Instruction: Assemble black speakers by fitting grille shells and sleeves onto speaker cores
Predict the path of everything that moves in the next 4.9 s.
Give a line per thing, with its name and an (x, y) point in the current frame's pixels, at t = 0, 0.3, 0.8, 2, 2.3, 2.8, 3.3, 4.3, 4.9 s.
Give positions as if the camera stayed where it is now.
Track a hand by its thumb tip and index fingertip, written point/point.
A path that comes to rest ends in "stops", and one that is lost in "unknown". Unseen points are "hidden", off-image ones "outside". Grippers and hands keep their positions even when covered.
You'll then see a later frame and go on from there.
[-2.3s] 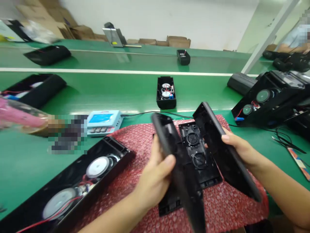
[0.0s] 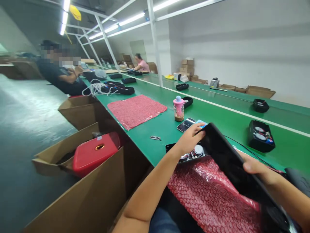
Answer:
black grille shell: (237, 172) (197, 140) (181, 152) (188, 150) (187, 148) (190, 147) (185, 143) stops
black speaker core: (189, 153) (185, 156) (192, 166) (188, 165) (188, 161) (191, 156) (186, 152) stops
black speaker core: (261, 136) (261, 136) (261, 136) (261, 136) (261, 136) (281, 141) (258, 136) (259, 134) (229, 172)
left hand: (203, 130)/(205, 125) (169, 162)/(164, 139) (177, 172)/(163, 146) (177, 161)/(174, 142) (186, 159)/(188, 140) (185, 153)/(187, 134) (182, 147)/(187, 132) (182, 144)/(186, 132) (183, 143)/(187, 133)
right hand: (241, 163)/(219, 148) (209, 155)/(199, 130) (202, 161)/(185, 143) (193, 160)/(181, 141) (197, 139)/(192, 130) (277, 129)/(281, 134) (260, 141)/(259, 134) (249, 125)/(254, 131) (223, 169)/(230, 173)

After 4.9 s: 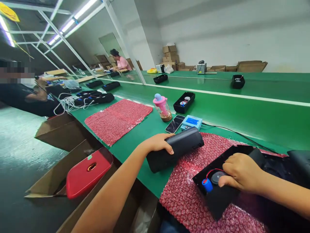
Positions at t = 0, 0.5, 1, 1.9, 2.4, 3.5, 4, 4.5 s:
black grille shell: (175, 148) (175, 148) (176, 149) (160, 160) (149, 160) (142, 163) stops
black speaker core: (228, 180) (221, 181) (220, 181) (221, 180) (222, 180) (218, 175) (224, 165) (229, 157)
black speaker core: (184, 102) (184, 102) (184, 102) (184, 102) (184, 102) (202, 106) (197, 105) (200, 101)
left hand: (171, 152)/(175, 136) (173, 150)/(178, 137) (175, 153)/(177, 136) (157, 174)/(155, 143) (149, 170)/(140, 146) (215, 100)/(212, 102) (211, 102)/(208, 101) (211, 89)/(208, 97)
right hand: (219, 184)/(229, 178) (224, 182)/(221, 178) (227, 185)/(222, 179) (224, 186)/(220, 179) (225, 185)/(222, 179) (222, 184)/(212, 172) unknown

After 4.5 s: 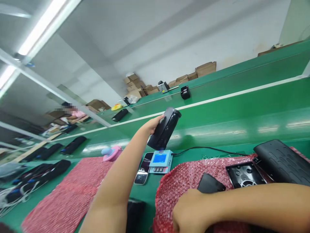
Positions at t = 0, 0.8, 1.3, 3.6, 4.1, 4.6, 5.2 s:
black grille shell: (245, 176) (245, 176) (275, 201) hidden outside outside outside
black speaker core: (209, 188) outside outside stops
black speaker core: (165, 129) (178, 208) (173, 202) outside outside outside outside
left hand: (166, 115)/(168, 124) (177, 205)/(169, 206) (183, 191)/(173, 194) outside outside outside outside
right hand: outside outside (267, 210)/(277, 216) unknown

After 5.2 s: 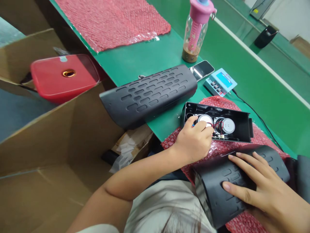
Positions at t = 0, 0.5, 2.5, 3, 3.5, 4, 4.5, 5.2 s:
black grille shell: (149, 95) (149, 95) (149, 95) (149, 95) (162, 90) (161, 94) stops
black grille shell: (303, 175) (303, 175) outside (231, 121) (215, 122) (219, 122) (221, 122) (228, 128)
black speaker core: (217, 124) (218, 123) (220, 127) (217, 138) hidden hidden hidden hidden
left hand: (212, 137)/(207, 140) (211, 137)/(208, 139) (210, 140)/(212, 136) (154, 124)/(149, 103) (161, 101)/(154, 65) (163, 114)/(164, 72) unknown
right hand: (251, 194)/(222, 185) (251, 208)/(234, 180) outside (219, 135)/(199, 107) (216, 137)/(197, 110) (217, 136)/(199, 109) (216, 136)/(198, 109) (208, 141)/(196, 110)

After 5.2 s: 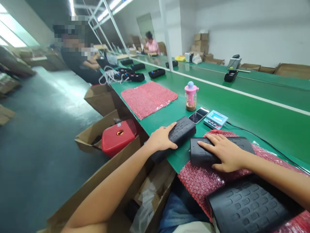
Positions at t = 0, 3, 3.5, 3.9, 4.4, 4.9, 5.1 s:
black grille shell: (175, 136) hidden hidden outside outside outside outside
black grille shell: (222, 152) hidden hidden hidden (258, 154) stops

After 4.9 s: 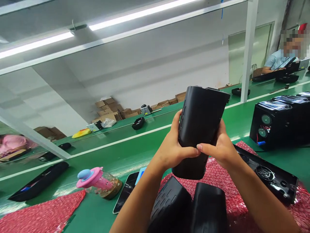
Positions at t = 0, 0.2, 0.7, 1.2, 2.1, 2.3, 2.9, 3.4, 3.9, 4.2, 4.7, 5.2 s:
left hand: (199, 152)/(183, 112) (202, 152)/(184, 112) (201, 153)/(184, 112) (199, 153)/(184, 112) (200, 153)/(185, 113) (200, 154)/(185, 113) (200, 153)/(185, 114) (200, 153)/(185, 114) (200, 153)/(185, 114) (201, 153)/(183, 113) (201, 151)/(180, 112) (205, 149)/(185, 112)
right hand: (196, 145)/(207, 114) (197, 145)/(209, 114) (197, 145)/(210, 113) (195, 145)/(208, 115) (196, 145)/(209, 115) (196, 145)/(208, 115) (196, 144)/(208, 116) (195, 144)/(207, 115) (196, 144)/(208, 114) (197, 145)/(208, 115) (201, 139)/(210, 111) (205, 131)/(212, 113)

